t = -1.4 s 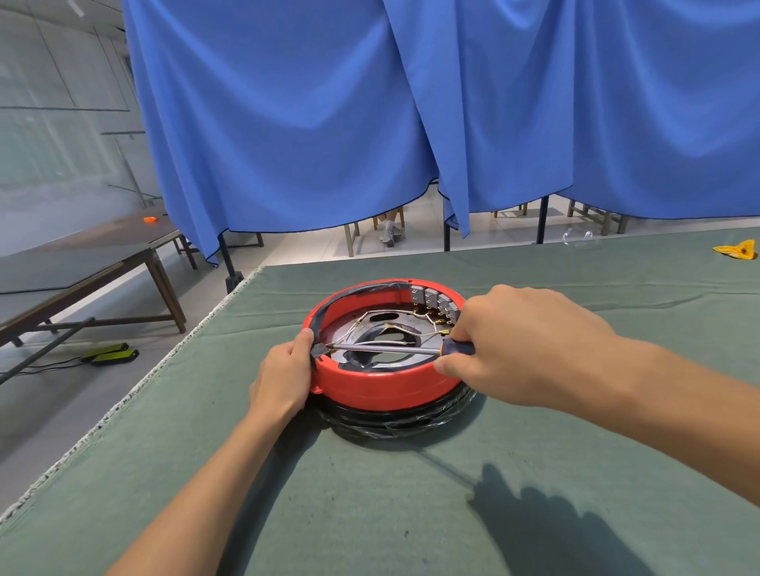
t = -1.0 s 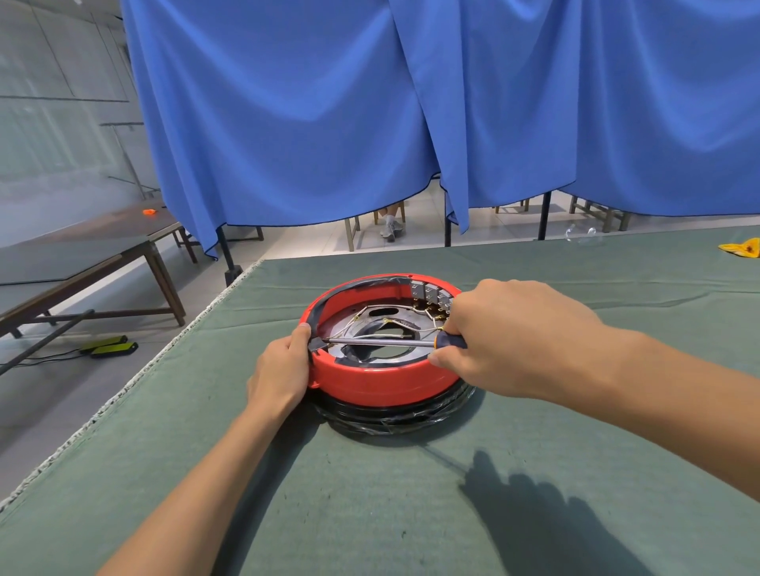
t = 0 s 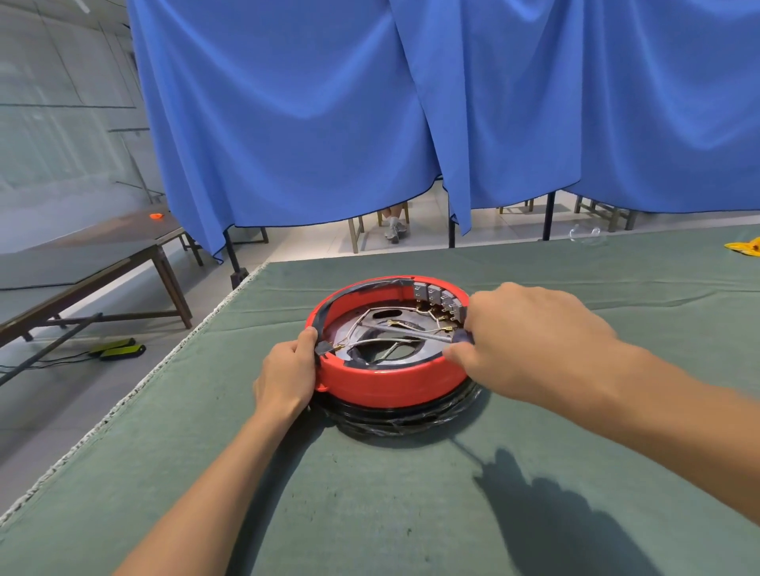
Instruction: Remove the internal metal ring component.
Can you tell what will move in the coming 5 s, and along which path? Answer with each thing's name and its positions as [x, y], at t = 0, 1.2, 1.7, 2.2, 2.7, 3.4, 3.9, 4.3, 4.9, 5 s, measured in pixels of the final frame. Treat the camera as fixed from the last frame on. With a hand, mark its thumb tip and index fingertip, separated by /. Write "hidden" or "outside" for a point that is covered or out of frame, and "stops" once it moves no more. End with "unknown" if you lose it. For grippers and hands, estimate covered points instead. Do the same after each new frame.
round red and black cooker base: [393, 356] [393, 352] [397, 363] [404, 365] [406, 371] [404, 358] [409, 357] stops
screwdriver with dark blue and orange handle: [457, 338] [446, 312] [455, 319] [443, 280] [433, 290] [445, 300] [459, 316] [460, 322] [458, 335] [458, 338]
left hand: [309, 325]/[312, 370] [388, 332]/[386, 324] [387, 295]/[374, 302] [346, 283]/[351, 285] [329, 288]/[340, 292] [342, 291]/[338, 309] [341, 308]/[351, 295] [340, 301]/[361, 292] [338, 312]/[347, 299] [337, 311]/[346, 299]
right hand: [447, 331]/[488, 336] [436, 331]/[455, 328] [453, 341]/[472, 337] [438, 283]/[445, 285] [437, 290]/[443, 287] [416, 305]/[471, 318] [443, 304]/[496, 321] [449, 310]/[499, 321] [448, 323]/[504, 337] [449, 327]/[503, 341]

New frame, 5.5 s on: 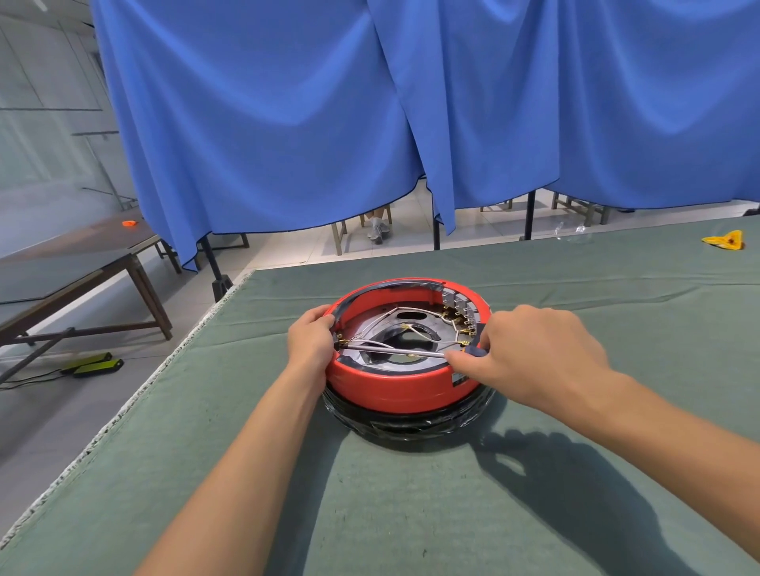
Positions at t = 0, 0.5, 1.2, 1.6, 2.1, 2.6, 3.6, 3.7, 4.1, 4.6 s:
screwdriver with dark blue and orange handle: [463, 354] [460, 354] [455, 361] [447, 364] [440, 371] [445, 373] [461, 364] [457, 364] [473, 311] [465, 306]
white wires with brass terminals: [416, 316] [416, 316] [416, 316] [416, 316] [416, 316] [416, 316] [416, 316] [416, 316] [416, 316] [412, 294]
left hand: [332, 322]/[341, 307] [330, 319]/[340, 308] [328, 320]/[339, 307] [328, 321]/[341, 308] [329, 324]/[342, 309] [328, 323]/[340, 308] [323, 327]/[337, 312] [325, 324]/[338, 312] [364, 316]/[360, 318] [356, 302]/[352, 303]
right hand: [448, 343]/[487, 351] [443, 342]/[485, 350] [442, 347]/[494, 368] [433, 348]/[493, 372] [435, 359]/[453, 360] [428, 359]/[486, 384] [477, 374]/[486, 375] [474, 364]/[482, 369] [442, 301]/[494, 340] [460, 317]/[483, 328]

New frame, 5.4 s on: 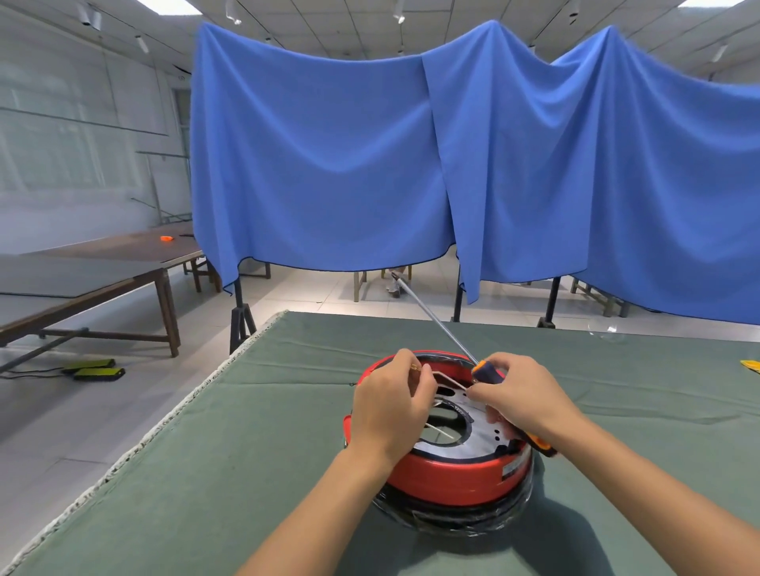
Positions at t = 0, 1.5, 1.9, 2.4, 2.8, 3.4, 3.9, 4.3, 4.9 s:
round red and black cooker base: [445, 442] [414, 436] [420, 435] [417, 432] stops
screwdriver with dark blue and orange handle: [483, 371] [551, 374] [517, 371] [491, 424] [487, 435] [487, 437] [480, 438] [498, 444] [485, 442]
white wires with brass terminals: [449, 380] [520, 410] [527, 399] stops
left hand: [425, 363]/[417, 383] [396, 381]/[395, 400] [354, 386]/[349, 373] [335, 386]/[344, 390] [345, 384]/[348, 392] [351, 380]/[351, 390] [350, 381]/[350, 391] stops
right hand: [474, 391]/[471, 380] [533, 388]/[535, 400] [479, 372]/[519, 395] [469, 415]/[535, 438] [467, 424]/[538, 446] [467, 427]/[535, 457] [462, 424]/[517, 454] [480, 435]/[553, 465] [467, 434]/[527, 464]

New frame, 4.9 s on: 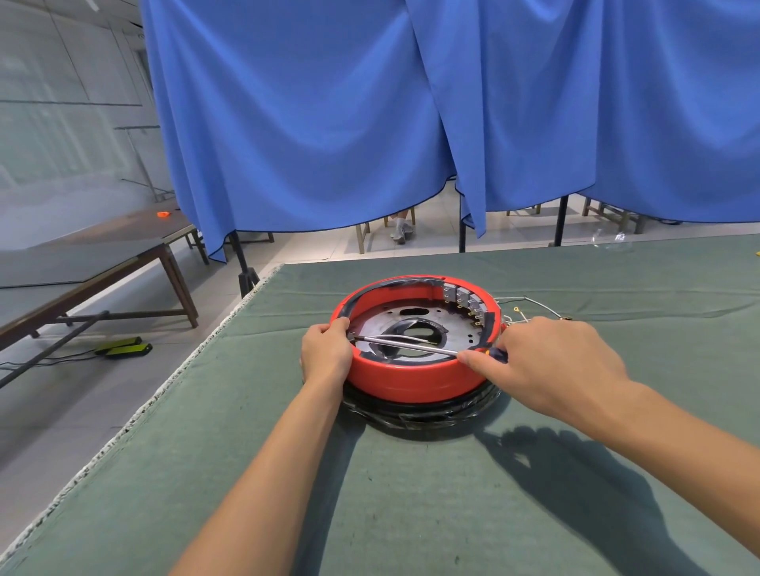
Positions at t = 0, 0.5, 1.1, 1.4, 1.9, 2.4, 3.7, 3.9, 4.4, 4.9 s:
screwdriver with dark blue and orange handle: [475, 354] [474, 354] [473, 357] [464, 367] [483, 369] [484, 364] [471, 366] [461, 373] [468, 373] [475, 370]
right hand: [455, 348]/[519, 370] [456, 349]/[523, 368] [453, 349]/[519, 372] [447, 353]/[513, 383] [461, 360]/[539, 392] [464, 354]/[533, 382] [454, 355]/[517, 384] [450, 359]/[508, 385] [458, 360]/[508, 389] [457, 355]/[524, 390]

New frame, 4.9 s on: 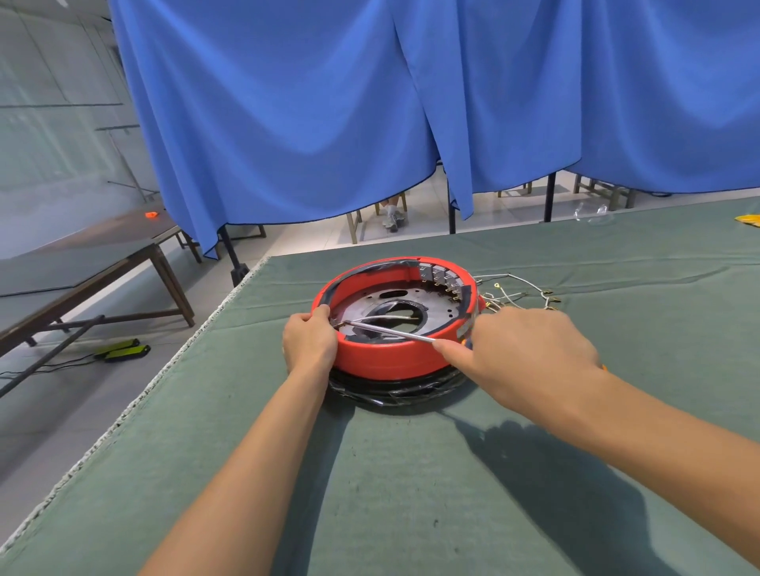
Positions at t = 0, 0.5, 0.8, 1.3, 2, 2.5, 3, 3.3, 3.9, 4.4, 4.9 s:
right hand: [432, 330]/[497, 360] [433, 330]/[502, 357] [433, 328]/[499, 353] [433, 328]/[501, 352] [431, 326]/[492, 347] [432, 327]/[498, 353] [433, 329]/[491, 353] [434, 333]/[484, 356] [440, 327]/[468, 343] [433, 333]/[496, 360] [430, 332]/[492, 356]

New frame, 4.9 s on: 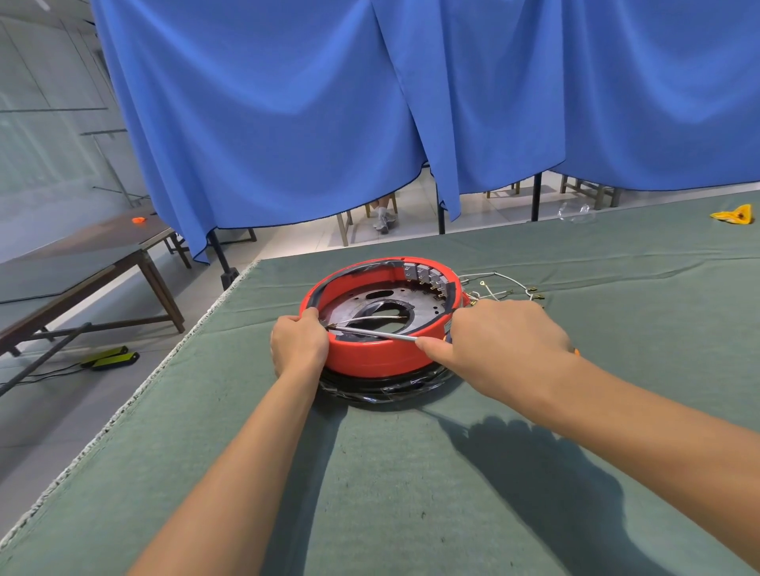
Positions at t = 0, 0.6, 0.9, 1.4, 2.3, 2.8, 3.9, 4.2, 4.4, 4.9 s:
round red and black cooker base: [381, 331] [380, 331] [380, 330] [380, 333] [385, 331] [383, 330] [412, 371] [414, 387] [365, 399] [359, 405]
screwdriver with dark blue and orange handle: [432, 341] [427, 344] [423, 348] [439, 344] [436, 337] [422, 349] [465, 294] [473, 299] [482, 309] [467, 318]
left hand: [307, 309]/[308, 323] [307, 310]/[308, 323] [307, 311]/[308, 326] [309, 310]/[310, 326] [312, 308]/[321, 335] [309, 309]/[318, 331] [316, 333]/[315, 341] [317, 320]/[333, 331] [333, 298]/[353, 287] [323, 301]/[322, 306]
right hand: [415, 330]/[476, 351] [423, 332]/[473, 349] [420, 332]/[459, 351] [425, 332]/[486, 359] [418, 326]/[484, 347] [416, 331]/[457, 354] [432, 286]/[492, 319] [441, 298]/[510, 318] [452, 303]/[523, 323] [438, 313]/[502, 337]

